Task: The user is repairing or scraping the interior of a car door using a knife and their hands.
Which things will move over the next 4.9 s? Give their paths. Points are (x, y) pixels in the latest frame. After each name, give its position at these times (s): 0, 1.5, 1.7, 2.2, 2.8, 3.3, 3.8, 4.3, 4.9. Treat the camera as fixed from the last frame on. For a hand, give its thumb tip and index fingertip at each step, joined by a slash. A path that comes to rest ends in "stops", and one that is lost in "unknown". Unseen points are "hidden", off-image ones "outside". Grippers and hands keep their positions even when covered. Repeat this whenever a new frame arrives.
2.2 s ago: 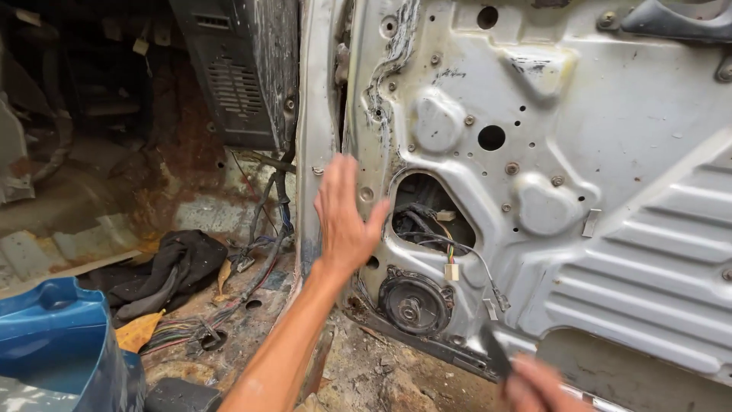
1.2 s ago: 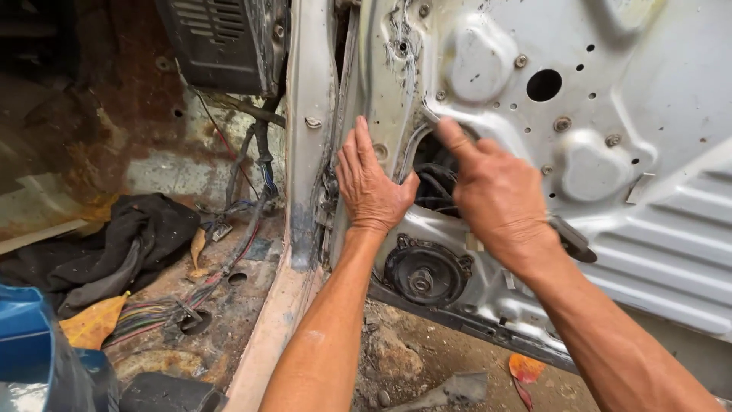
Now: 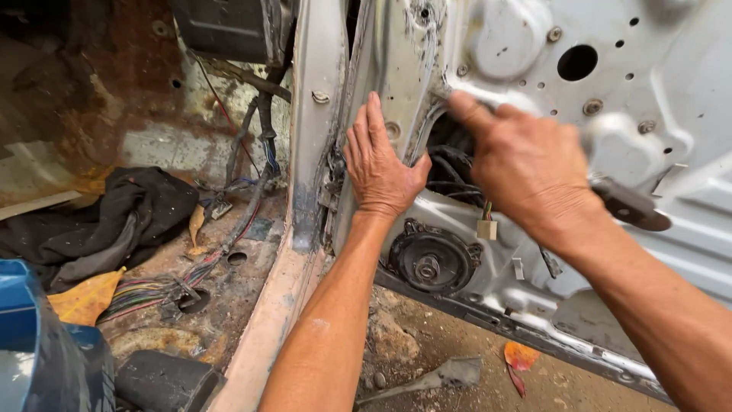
long metal scraping knife: (549, 162) (567, 100) (564, 103) (572, 139) (558, 167) (570, 180) (578, 128) (575, 140) (551, 147)
left hand: (424, 155)/(372, 97) (425, 158)/(371, 103) (425, 159)/(373, 104) (429, 162)/(376, 109) (445, 166)/(372, 110) (435, 201)/(367, 155) (438, 206)/(373, 158) stops
right hand: (481, 122)/(469, 87) (468, 82)/(452, 74) (469, 88)/(453, 79) (474, 95)/(457, 86) (451, 140)/(435, 130) (452, 163)/(435, 147) (488, 147)/(468, 130) (484, 155)/(456, 147) (483, 167)/(467, 156)

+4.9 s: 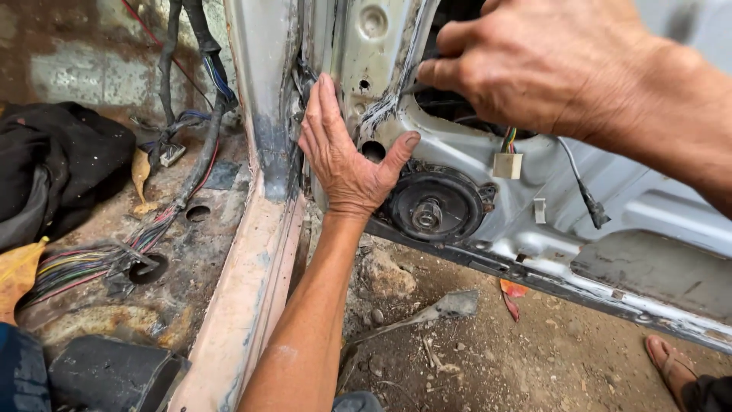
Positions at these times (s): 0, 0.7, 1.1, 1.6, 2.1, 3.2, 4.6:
long metal scraping knife: (560, 34) hidden hidden (556, 54) (547, 79) (535, 110) hidden
left hand: (417, 138)/(326, 80) (418, 138)/(328, 81) (415, 141)/(325, 83) (416, 150)/(322, 88) (417, 147)/(321, 90) (412, 157)/(315, 90) (368, 115)/(347, 86)
right hand: (471, 75)/(448, 64) (485, 18)/(440, 37) (471, 47)/(437, 57) (442, 98)/(420, 79) (446, 84)/(435, 83) (434, 98)/(412, 78) unknown

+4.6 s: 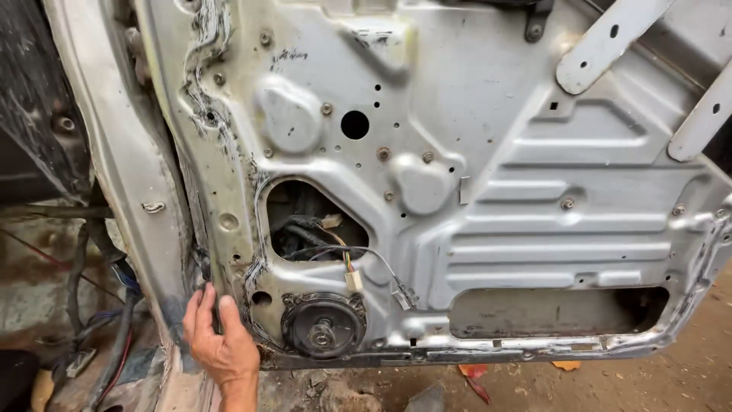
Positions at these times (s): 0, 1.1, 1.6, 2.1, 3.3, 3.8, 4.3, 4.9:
left hand: (225, 306)/(210, 290) (471, 37)/(464, 37) outside outside outside outside outside outside

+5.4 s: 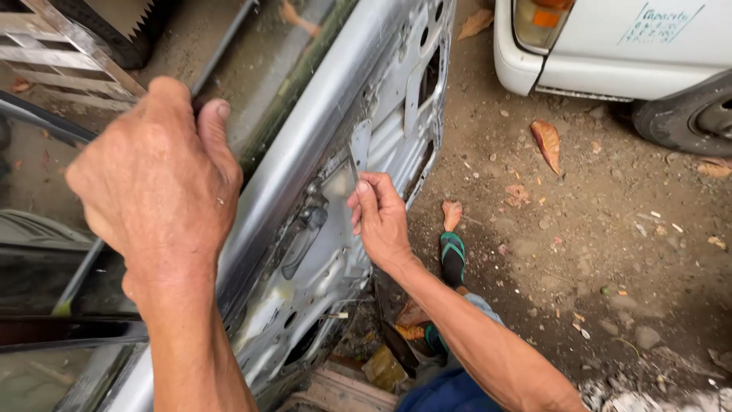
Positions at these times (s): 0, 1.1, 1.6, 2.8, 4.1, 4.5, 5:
long metal scraping knife: (366, 197) (383, 199) (380, 208) (379, 197) (371, 205) (370, 202) (376, 207)
left hand: (210, 110)/(176, 138) (203, 116)/(172, 148) (207, 114)/(176, 147) (201, 112)/(167, 142) (202, 114)/(166, 147) (192, 116)/(168, 148) (199, 113)/(166, 146)
right hand: (361, 184)/(355, 181) (357, 167)/(360, 148) (353, 179)/(353, 164) (340, 187)/(332, 178) (348, 189)/(345, 178) (342, 190)/(342, 174) (352, 185)/(352, 168)

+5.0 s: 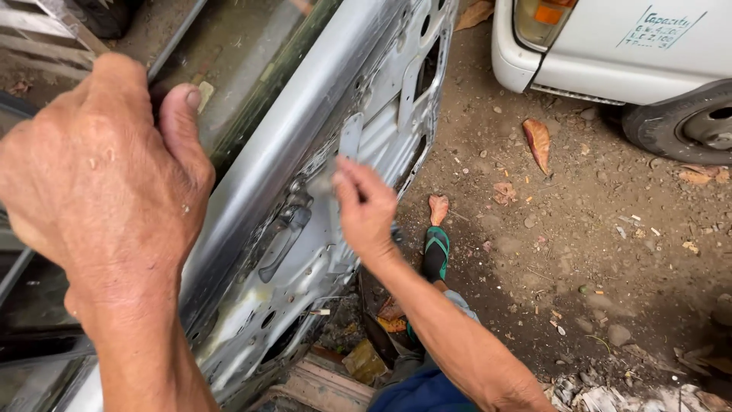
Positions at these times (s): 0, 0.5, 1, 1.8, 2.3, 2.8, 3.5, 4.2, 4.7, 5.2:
long metal scraping knife: (360, 204) (362, 202) (364, 216) (458, 237) (530, 163) (521, 156) (539, 186) (547, 172) (496, 174) (345, 134)
left hand: (168, 97)/(129, 131) (154, 105)/(129, 138) (159, 104)/(129, 149) (352, 226)/(347, 214) (278, 190)/(274, 192) (303, 207)/(300, 204) (323, 157)/(271, 180) (384, 141)/(380, 138) (375, 226)/(374, 229) (292, 238)/(281, 230)
right hand: (336, 180)/(337, 162) (330, 178)/(328, 160) (326, 210)/(317, 197) (417, 236)/(419, 251) (514, 179)/(533, 186) (508, 165)/(505, 166) (518, 200)/(518, 198) (527, 180)/(525, 180) (489, 186)/(475, 183) (302, 188)/(264, 189)

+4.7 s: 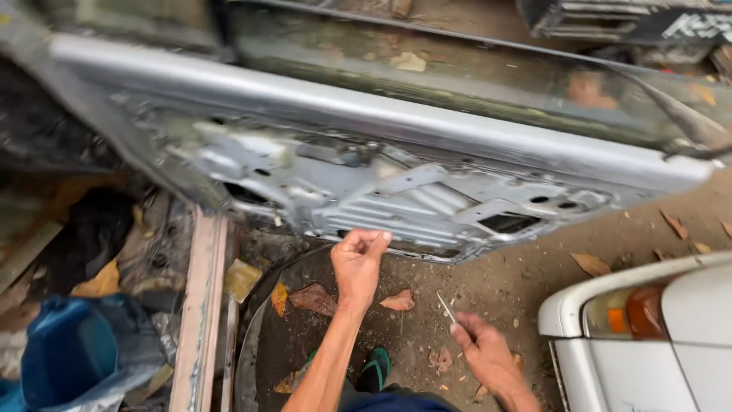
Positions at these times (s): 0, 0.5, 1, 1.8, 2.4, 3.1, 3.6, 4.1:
long metal scraping knife: (465, 332) (447, 178) (436, 174) (424, 176) (433, 171) (440, 171) (454, 169) (457, 170)
left hand: (384, 238)/(382, 238) (355, 175)/(358, 166) (396, 164)/(401, 155) (391, 165)/(399, 165) (388, 157)/(400, 165) (382, 156)/(404, 168) (374, 175)/(388, 181) (329, 184)/(332, 159)
right hand: (453, 328)/(450, 318) (396, 166)/(386, 140) (401, 163)/(383, 149) (396, 164)/(384, 157) (410, 164)/(406, 155) (416, 163)/(408, 151) (431, 161)/(421, 149) (425, 169)/(415, 149)

